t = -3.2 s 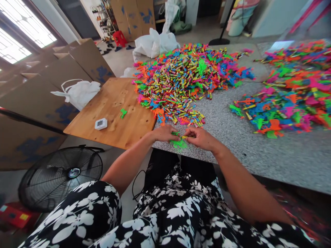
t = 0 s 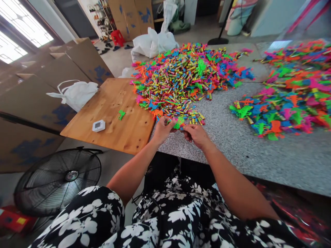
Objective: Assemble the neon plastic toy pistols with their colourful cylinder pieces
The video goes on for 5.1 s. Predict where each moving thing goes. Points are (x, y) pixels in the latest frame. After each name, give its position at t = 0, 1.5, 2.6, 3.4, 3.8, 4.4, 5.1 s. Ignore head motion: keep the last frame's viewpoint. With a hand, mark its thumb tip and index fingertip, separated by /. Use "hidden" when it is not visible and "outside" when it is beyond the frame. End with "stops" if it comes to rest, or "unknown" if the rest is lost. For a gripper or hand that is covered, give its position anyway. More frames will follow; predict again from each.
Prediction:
green toy pistol: (179, 123) (190, 132) (189, 134) hidden hidden hidden hidden
pink toy pistol: hidden (182, 123) (182, 123) (182, 123) (185, 130) (184, 142) (180, 125)
colourful cylinder piece: (184, 126) (192, 135) (196, 132) hidden hidden hidden hidden
left hand: (177, 120)/(169, 123) (186, 135)/(188, 131) (186, 129)/(189, 131) (172, 123)/(176, 119) (183, 130)/(186, 127) (181, 140)/(182, 140) (179, 124)/(178, 124)
right hand: (181, 127)/(183, 132) (191, 130)/(192, 134) (194, 133)/(194, 129) (192, 124)/(191, 122) (191, 131)/(192, 130) (191, 131)/(193, 131) (188, 129)/(188, 128)

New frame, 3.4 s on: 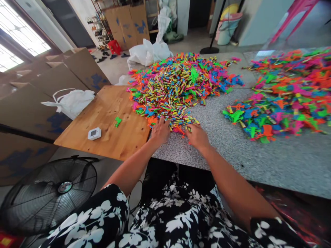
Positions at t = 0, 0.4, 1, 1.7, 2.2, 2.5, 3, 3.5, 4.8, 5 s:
pink toy pistol: (177, 129) (181, 136) (180, 148) (175, 132) (178, 134) (176, 135) (174, 132) (179, 131) (182, 131) (183, 134)
colourful cylinder piece: hidden (188, 134) (187, 137) (185, 134) (186, 132) (186, 133) (186, 134) (182, 136) (191, 138) (192, 141)
left hand: (168, 129)/(172, 125) (179, 135)/(182, 133) (178, 146)/(178, 146) (175, 130)/(174, 130) (179, 133)/(177, 132) (178, 135)/(175, 133) (173, 130)/(174, 129) (179, 129)/(174, 131) (185, 131)/(178, 135) (186, 134)/(180, 137)
right hand: (188, 130)/(187, 128) (187, 137)/(188, 135) (187, 136)/(189, 137) (184, 135)/(184, 134) (186, 133)/(186, 132) (187, 134)/(187, 133) (188, 135)/(187, 133) (181, 136)/(181, 135) (186, 138)/(187, 137) (184, 140)/(187, 139)

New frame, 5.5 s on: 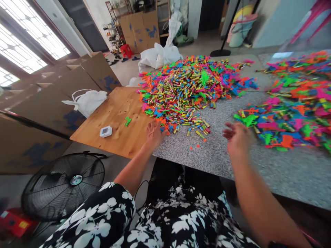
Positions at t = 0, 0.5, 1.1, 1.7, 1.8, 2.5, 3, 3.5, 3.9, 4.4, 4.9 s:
blue toy pistol: hidden (168, 128) (170, 134) (169, 138) (169, 139) (168, 145) (209, 116) hidden hidden hidden hidden
orange toy pistol: hidden hidden hidden hidden hidden hidden (166, 131) (164, 136) (162, 141) (175, 128) (178, 128)
colourful cylinder piece: hidden hidden hidden hidden hidden hidden hidden hidden (187, 134) (177, 136) (180, 136)
left hand: (168, 130)/(164, 125) (167, 134)/(161, 131) (175, 144)/(171, 144) (175, 145)/(172, 144) (175, 146)/(172, 144) (175, 150)/(169, 147) (171, 129)/(169, 128) (168, 132)/(165, 129) (167, 137)/(163, 136) (173, 127)/(171, 128) (177, 126)/(175, 128)
right hand: (233, 124)/(231, 124) (174, 129)/(178, 128) (174, 136)/(171, 134) (177, 135)/(173, 133) (176, 135)/(172, 133) (178, 142)/(173, 138) (212, 126)/(211, 124) (185, 131)/(187, 129) (185, 135)/(185, 135) (176, 138)/(176, 137) (181, 138)/(180, 137)

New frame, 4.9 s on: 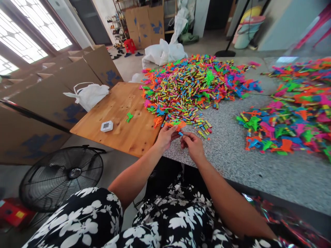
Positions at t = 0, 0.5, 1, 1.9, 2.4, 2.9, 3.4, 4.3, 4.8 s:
orange toy pistol: (180, 127) (181, 128) (190, 130) (256, 129) (256, 129) (256, 129) (256, 129) hidden hidden
orange toy pistol: (158, 121) (158, 121) (158, 121) (169, 126) (174, 131) (184, 138) (184, 142) hidden hidden
colourful cylinder piece: hidden hidden hidden hidden (190, 127) (189, 129) (186, 133) hidden hidden
colourful cylinder piece: hidden hidden hidden hidden hidden hidden hidden (198, 127) (183, 128)
left hand: (179, 125)/(177, 127) (180, 126)/(177, 128) (180, 127)/(178, 128) (172, 131)/(168, 126) (174, 137)/(174, 129) (183, 136)/(178, 138) (183, 138)/(180, 142) (178, 139)/(177, 132) (177, 133)/(176, 134)
right hand: (183, 136)/(181, 135) (185, 135)/(183, 133) (192, 133)/(194, 134) (177, 130)/(178, 126) (188, 128)/(188, 129) (186, 129)/(188, 128) (186, 134)/(188, 134) (194, 127)/(193, 128) (180, 126)/(183, 128)

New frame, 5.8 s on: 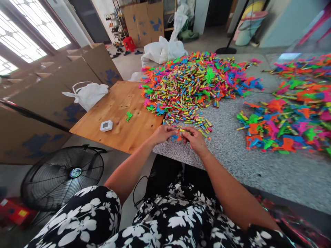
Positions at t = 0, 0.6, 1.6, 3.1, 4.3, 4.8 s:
blue toy pistol with orange trim: hidden hidden (156, 110) (181, 140) (179, 148) (236, 107)
green and blue toy pistol: hidden hidden hidden (173, 144) (173, 144) (173, 136)
colourful cylinder piece: hidden hidden hidden (186, 131) (185, 139) hidden
left hand: (179, 132)/(178, 133) (181, 134)/(179, 137) (164, 114)/(160, 111) (178, 142)/(176, 142) (182, 146)/(180, 145) (177, 134)/(179, 133)
right hand: (182, 132)/(181, 129) (182, 138)/(180, 136) (174, 129)/(175, 128) (184, 135)/(185, 136) (180, 137)/(185, 137) (231, 118)/(225, 121)

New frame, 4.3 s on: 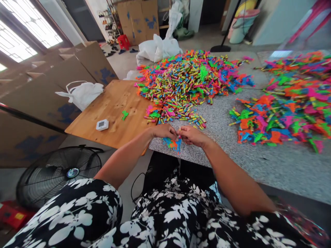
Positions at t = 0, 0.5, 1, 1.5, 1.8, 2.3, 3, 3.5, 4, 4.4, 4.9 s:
blue toy pistol with orange trim: (174, 145) (227, 103) hidden hidden hidden hidden hidden hidden hidden hidden hidden
green and blue toy pistol: (166, 141) (167, 133) (173, 126) (178, 132) (178, 134) (178, 134) hidden hidden hidden hidden hidden
pink toy pistol: hidden hidden hidden hidden hidden hidden hidden hidden (154, 113) (168, 116) hidden
orange and blue toy pistol: hidden hidden hidden hidden hidden hidden hidden hidden (162, 113) (176, 124) hidden
colourful cylinder piece: hidden hidden (192, 126) (181, 125) (182, 127) (183, 129) hidden hidden hidden hidden hidden
colourful cylinder piece: hidden hidden hidden hidden hidden hidden hidden hidden (193, 128) (184, 128) (184, 126)
left hand: (177, 142)/(175, 142) (172, 131)/(174, 130) (173, 128)/(172, 126) (178, 132)/(179, 132) (178, 132)/(178, 133) (178, 133)/(179, 133) (157, 113)/(154, 109) (153, 113)/(149, 108) (165, 117)/(159, 115) (176, 124)/(171, 120) unknown
right hand: (175, 133)/(180, 134) (222, 114)/(217, 117) (193, 130)/(193, 131) (182, 128)/(180, 125) (183, 130)/(180, 127) (185, 130)/(181, 129) (225, 116)/(223, 117) (193, 128)/(195, 125) (192, 128)/(193, 130) (178, 128)/(182, 130) (184, 127)/(183, 125)

